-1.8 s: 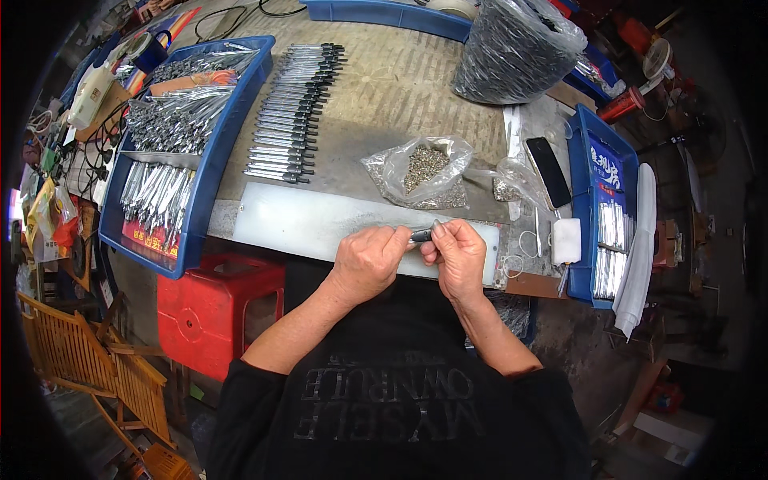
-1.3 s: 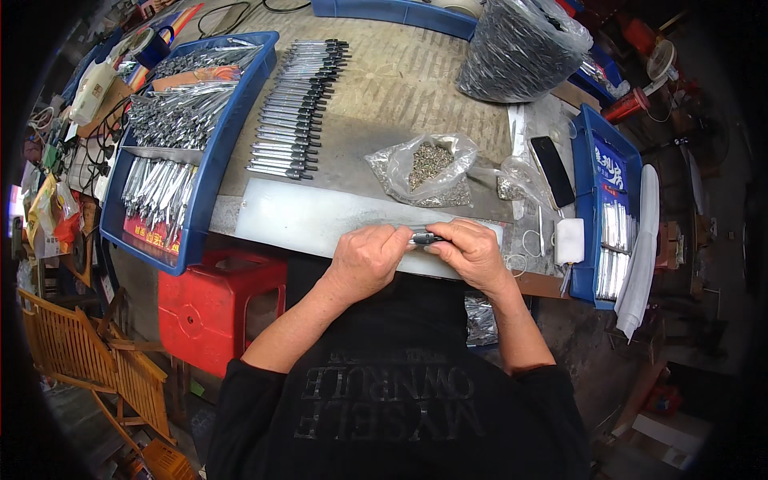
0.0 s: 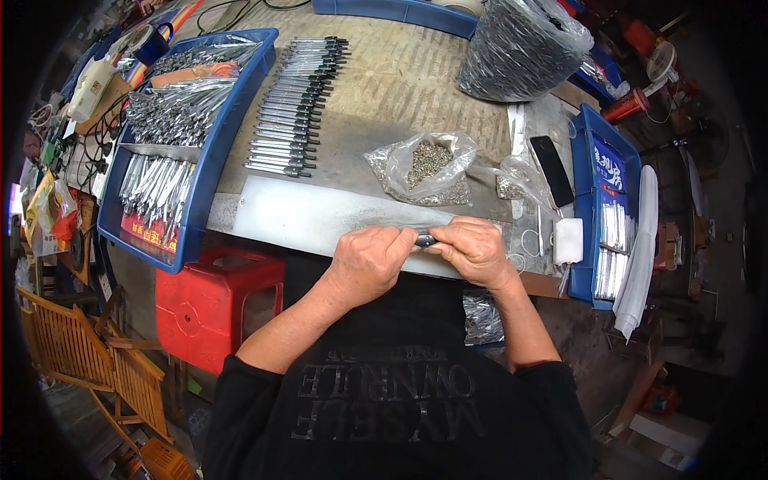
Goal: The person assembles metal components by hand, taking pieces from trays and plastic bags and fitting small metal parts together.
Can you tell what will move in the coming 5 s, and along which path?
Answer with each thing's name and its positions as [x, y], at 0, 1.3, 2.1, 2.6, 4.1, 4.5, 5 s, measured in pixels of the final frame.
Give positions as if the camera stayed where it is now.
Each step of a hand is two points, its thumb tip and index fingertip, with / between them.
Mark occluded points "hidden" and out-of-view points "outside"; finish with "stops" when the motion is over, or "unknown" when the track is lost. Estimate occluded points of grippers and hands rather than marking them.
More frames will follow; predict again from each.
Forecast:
metal compass with black cap: [419, 240] [424, 237] [411, 220] stops
left hand: [409, 247]/[409, 234] [413, 243]/[410, 233] [404, 228]/[401, 217] stops
right hand: [429, 250]/[433, 232] [436, 245]/[437, 227] [440, 166]/[440, 159] [438, 169]/[444, 171] [431, 216]/[433, 212] stops

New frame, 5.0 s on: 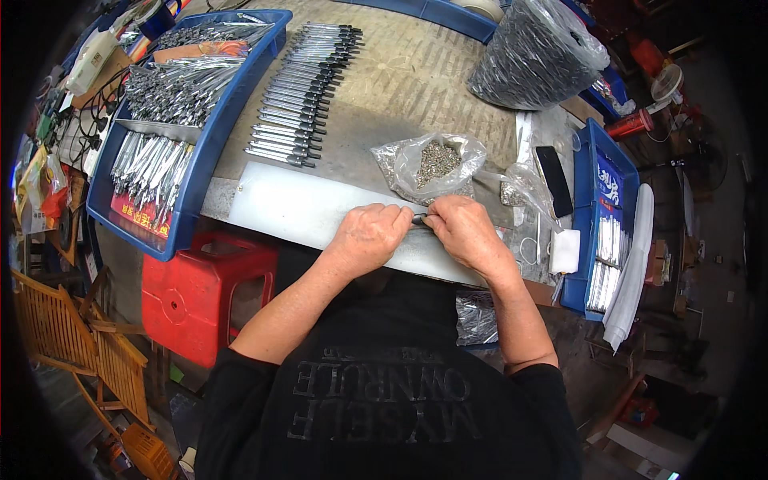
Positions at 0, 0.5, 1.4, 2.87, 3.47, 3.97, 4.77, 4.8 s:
right hand: [430, 219]/[437, 218] [434, 231]/[438, 226] [429, 230]/[431, 227] [427, 220]/[436, 220] [438, 226]/[441, 220] [427, 231]/[431, 234] [431, 218]/[435, 213] [430, 217]/[435, 212]

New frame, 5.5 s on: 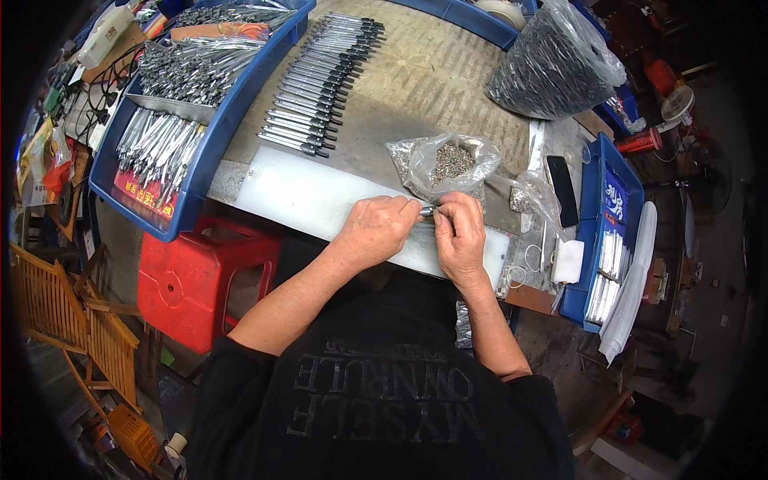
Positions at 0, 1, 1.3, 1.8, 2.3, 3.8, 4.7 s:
metal compass with black cap: [424, 211] [424, 212] [425, 215] [329, 81] [338, 52] [326, 55] [326, 55]
left hand: [417, 219]/[410, 211] [416, 218]/[411, 214] [413, 218]/[409, 215] [327, 90]/[326, 84] [333, 68]/[345, 59] [186, 171]/[183, 167] [213, 108]/[225, 109]

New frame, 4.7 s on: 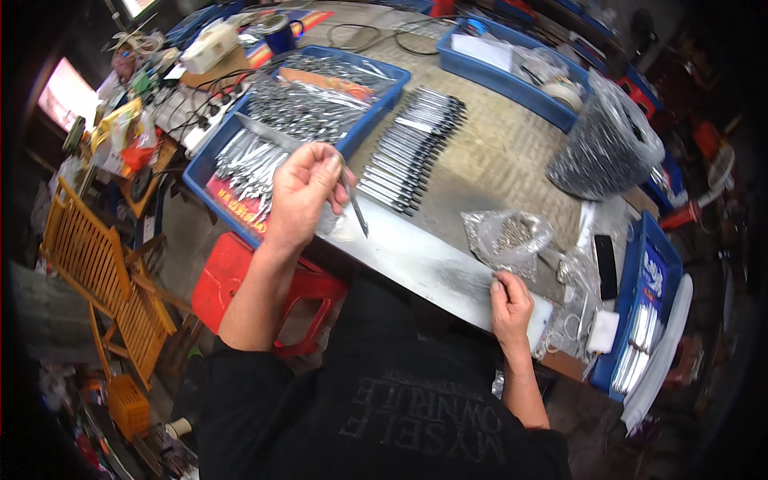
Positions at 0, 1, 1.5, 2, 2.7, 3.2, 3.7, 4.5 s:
pointed metal compass leg: [355, 206] [446, 277] [443, 279] [445, 282] [453, 286] [497, 306] [486, 298] [484, 296]
flat metal compass leg: hidden hidden hidden hidden [635, 294] [514, 312] [489, 303] [488, 298]
left hand: [335, 155]/[343, 157] [447, 258]/[445, 254] [445, 265]/[443, 265] [449, 269]/[443, 270] [458, 267]/[457, 268] [505, 296]/[509, 295] [494, 290]/[496, 290] [489, 293]/[490, 293]
right hand: [497, 281]/[498, 275] [623, 306]/[623, 299] [627, 317]/[631, 318] [625, 318]/[628, 319] [630, 303]/[630, 304] [511, 318]/[512, 313] [484, 311]/[488, 308] [483, 307]/[482, 305]

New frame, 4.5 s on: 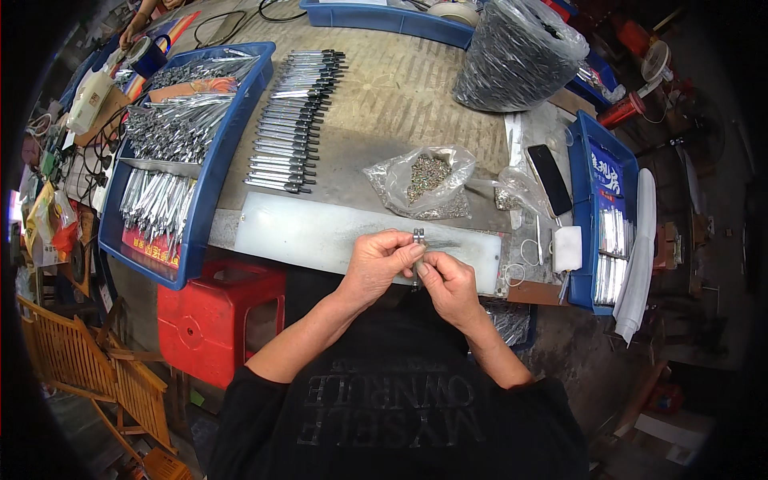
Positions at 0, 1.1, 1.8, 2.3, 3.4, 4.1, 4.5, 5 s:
pointed metal compass leg: [416, 252] [408, 269] [419, 250] [396, 236] [399, 239] [413, 241] [417, 248] hidden
flat metal compass leg: [421, 253] [413, 269] [421, 253] [397, 239] [400, 242] [414, 245] [419, 252] hidden
black plastic compass cap: hidden hidden hidden hidden [564, 20] [455, 224] [439, 246] [424, 258]
left hand: [420, 248]/[423, 247] [418, 269]/[411, 270] [420, 254]/[419, 244] [394, 239]/[386, 240] [395, 246]/[390, 240] [409, 248]/[405, 241] [410, 255]/[407, 249] [409, 263]/[408, 252]
right hand: [419, 264]/[418, 262] [431, 262]/[437, 259] [427, 241]/[429, 254] [539, 100]/[542, 112] [559, 19]/[562, 20] [469, 206]/[460, 219] [452, 228]/[444, 242] [436, 242]/[431, 252]

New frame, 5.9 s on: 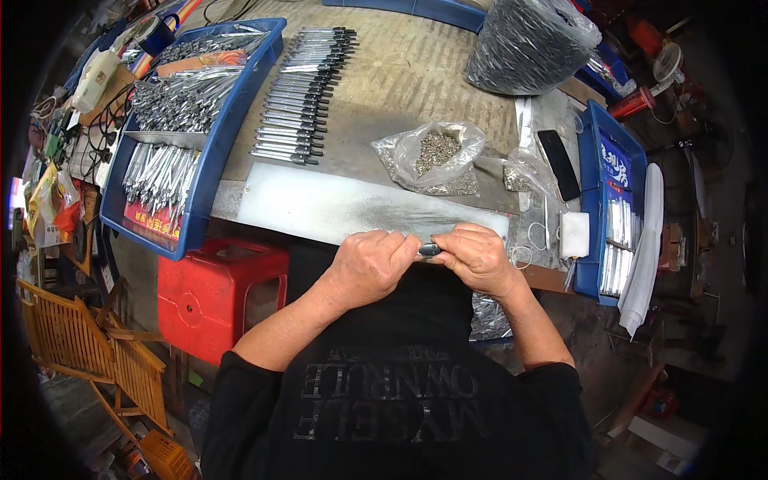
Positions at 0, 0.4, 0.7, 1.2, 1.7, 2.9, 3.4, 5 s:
black plastic compass cap: [428, 250] [428, 250] [430, 247] [431, 243] [436, 231] [426, 217] stops
left hand: [410, 252]/[409, 244] [414, 252]/[412, 244] [414, 250]/[414, 242] [415, 247]/[413, 237] [419, 239]/[413, 230] [414, 226]/[405, 218] stops
right hand: [433, 257]/[437, 240] [430, 261]/[433, 243] [436, 254]/[437, 236] [438, 252]/[439, 234] [441, 241]/[440, 222] [450, 160]/[450, 161] [446, 158]/[451, 157] [461, 226]/[464, 226]

